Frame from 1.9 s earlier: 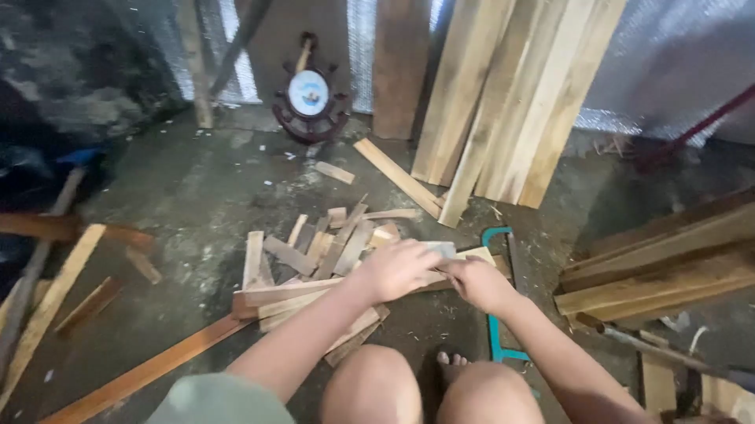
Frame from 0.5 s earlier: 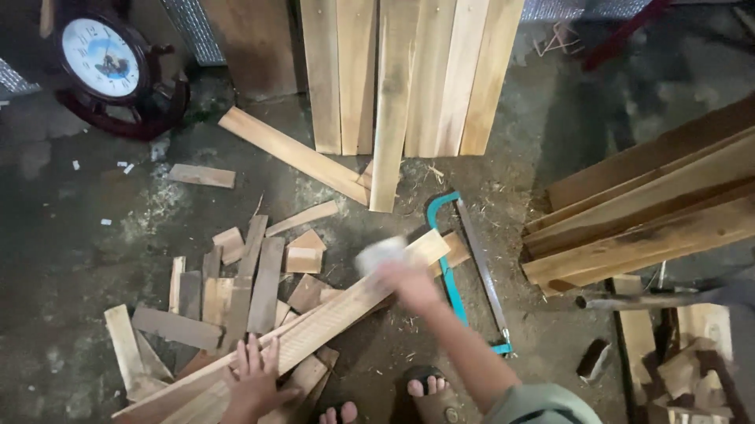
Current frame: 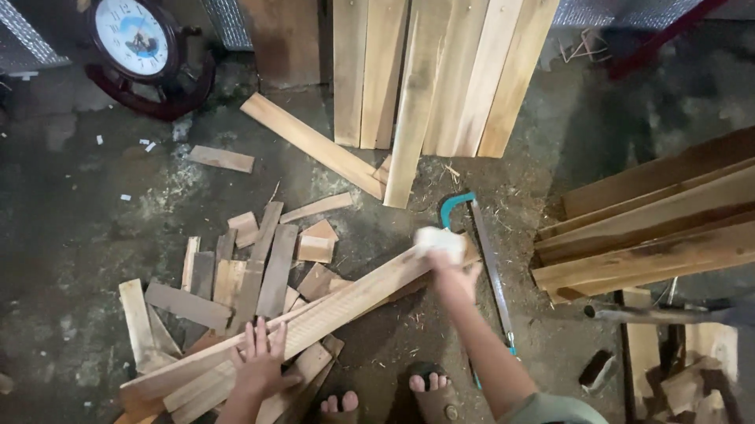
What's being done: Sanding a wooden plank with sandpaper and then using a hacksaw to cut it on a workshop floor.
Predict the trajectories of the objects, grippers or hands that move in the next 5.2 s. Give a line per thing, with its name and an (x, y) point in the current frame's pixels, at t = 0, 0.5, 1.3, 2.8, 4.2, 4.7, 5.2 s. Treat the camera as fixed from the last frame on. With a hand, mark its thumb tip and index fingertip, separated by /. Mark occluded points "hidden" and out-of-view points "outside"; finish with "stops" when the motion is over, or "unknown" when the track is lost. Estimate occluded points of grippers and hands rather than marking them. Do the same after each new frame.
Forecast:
folded sandpaper sheet: (439, 244) (443, 243) (399, 243) (404, 249) (382, 274) (375, 275) (419, 251)
left hand: (304, 378)/(281, 322) (298, 378)/(280, 324) (300, 374)/(281, 324) (291, 373)/(282, 326) (293, 372)/(282, 325) (267, 373)/(282, 324) (249, 377)/(284, 324)
right hand: (453, 266)/(428, 254) (435, 261)/(455, 262) (399, 256)/(404, 257) (406, 275)/(397, 260) (386, 288)/(382, 279) (398, 292)/(374, 283) (414, 274)/(423, 262)

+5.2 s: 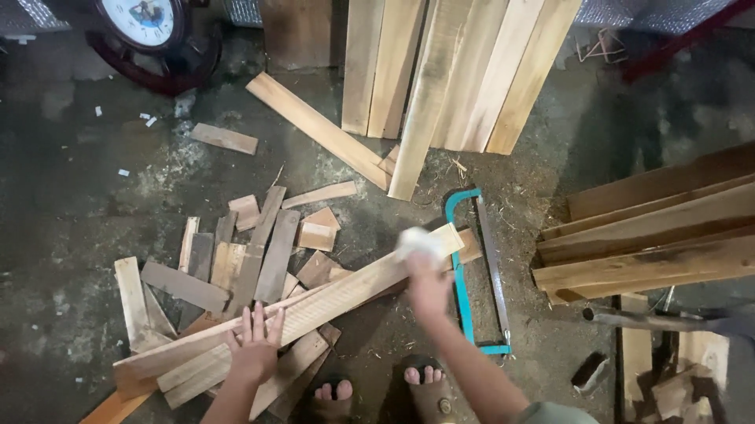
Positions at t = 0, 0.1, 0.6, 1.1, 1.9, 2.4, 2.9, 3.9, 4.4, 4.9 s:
folded sandpaper sheet: (420, 245) (369, 275) (379, 272) (411, 252) (338, 315) (307, 304) (305, 323) (190, 361) (165, 357) (171, 360)
long pale wooden plank: (316, 310) (317, 310) (315, 313) (318, 312) (314, 314) (314, 314) (315, 310) (328, 306) (342, 298) (342, 304)
left hand: (243, 365)/(280, 312) (248, 361)/(280, 313) (245, 365)/(279, 314) (243, 365)/(277, 313) (334, 308)/(335, 298) (308, 328)/(320, 317) (317, 345)/(317, 324) (218, 369)/(202, 346) (192, 366)/(177, 344) (198, 366)/(181, 344)
right hand: (414, 268)/(423, 256) (387, 298)/(371, 282) (399, 305)/(373, 289) (418, 283)/(398, 263) (366, 301)/(362, 288) (417, 284)/(413, 274) (385, 302)/(382, 261) (390, 297)/(375, 263) (394, 299)/(380, 270) (391, 303)/(379, 275)

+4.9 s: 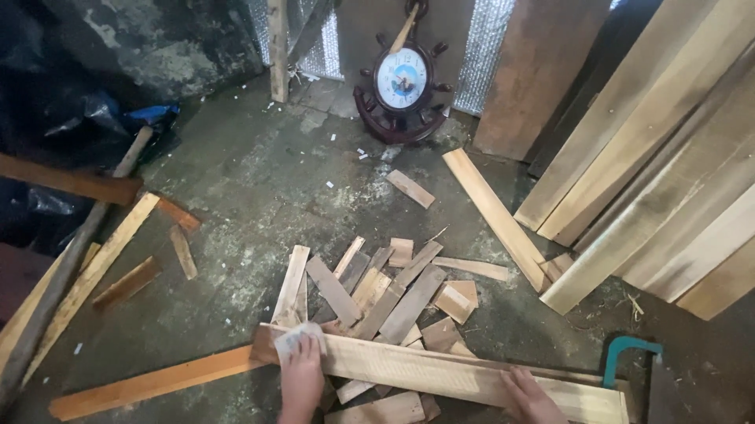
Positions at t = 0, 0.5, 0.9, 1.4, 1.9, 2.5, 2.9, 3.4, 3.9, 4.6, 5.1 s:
folded sandpaper sheet: (300, 342) (349, 359) (362, 363) (337, 359) (303, 346) (306, 342) (329, 350) (320, 355) (333, 372) (299, 357) (293, 352)
long pale wooden plank: (460, 379) (455, 381) (456, 382) (455, 380) (452, 377) (448, 374) (446, 377) (445, 376) (441, 378) (442, 379) (437, 375)
left hand: (314, 359)/(312, 333) (352, 389)/(358, 363) (366, 391)/(371, 367) (349, 368)/(356, 371) (314, 370)/(322, 345) (322, 366)/(331, 346) (336, 380)/(351, 354) (331, 372)/(334, 353) (341, 376)/(351, 388) (313, 380)/(321, 360) (298, 380)/(310, 350)

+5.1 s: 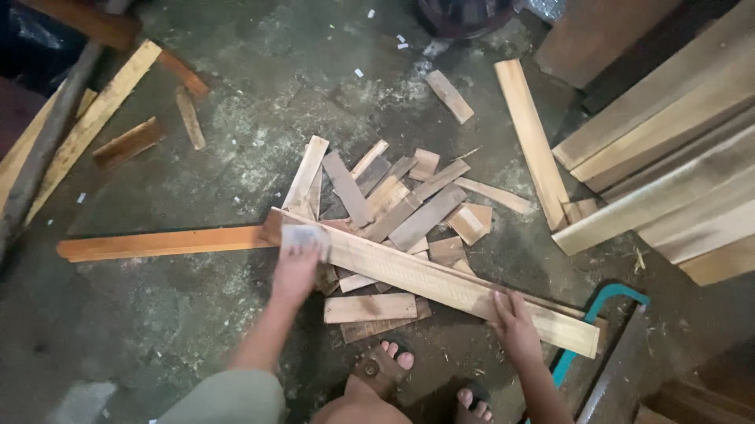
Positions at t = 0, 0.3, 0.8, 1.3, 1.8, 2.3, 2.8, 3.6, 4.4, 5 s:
folded sandpaper sheet: (304, 241) (345, 256) (371, 254) (382, 270) (398, 273) (419, 290) (430, 284) (330, 241) (367, 246) (391, 263)
left hand: (306, 268)/(322, 243) (343, 278)/(355, 260) (374, 271)/(383, 264) (382, 286)/(393, 274) (364, 267)/(371, 257) (412, 304)/(423, 296) (423, 294)/(434, 289) (356, 256)/(348, 241) (348, 258)/(362, 246) (391, 275)/(397, 262)

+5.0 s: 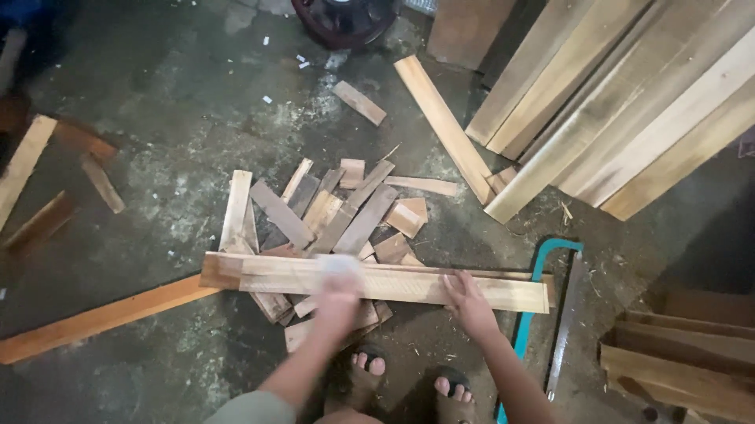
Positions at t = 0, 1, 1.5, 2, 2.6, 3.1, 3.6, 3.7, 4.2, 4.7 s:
folded sandpaper sheet: (339, 273) (364, 288) (368, 296) (399, 303) (478, 291) (511, 286) (523, 294) (496, 290) (490, 281) (542, 286)
left hand: (342, 285)/(344, 271) (376, 312)/(380, 295) (340, 318)/(354, 300) (378, 323)/(387, 304) (339, 295)/(323, 268) (333, 293)/(319, 267) (330, 292)/(316, 263) stops
right hand: (448, 308)/(445, 278) (416, 323)/(413, 283) (386, 328)/(380, 307) (403, 320)/(390, 300) (457, 307)/(452, 278) (502, 300)/(486, 274) (515, 319)/(502, 279) (497, 309)/(484, 276) (503, 305)/(482, 283) (528, 276)/(536, 283)

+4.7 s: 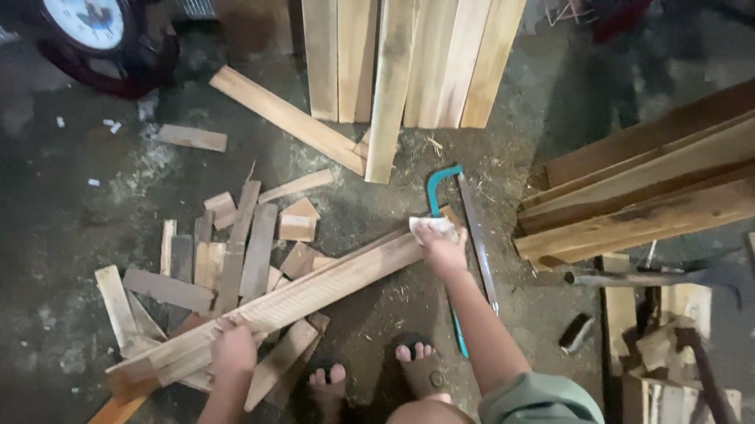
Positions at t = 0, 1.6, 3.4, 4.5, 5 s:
folded sandpaper sheet: (432, 228) (384, 260) (395, 261) (440, 239) (417, 243)
right hand: (413, 228)/(430, 227) (385, 279)/(368, 259) (407, 278)/(388, 253) (457, 259)/(435, 239) (424, 268)/(432, 232)

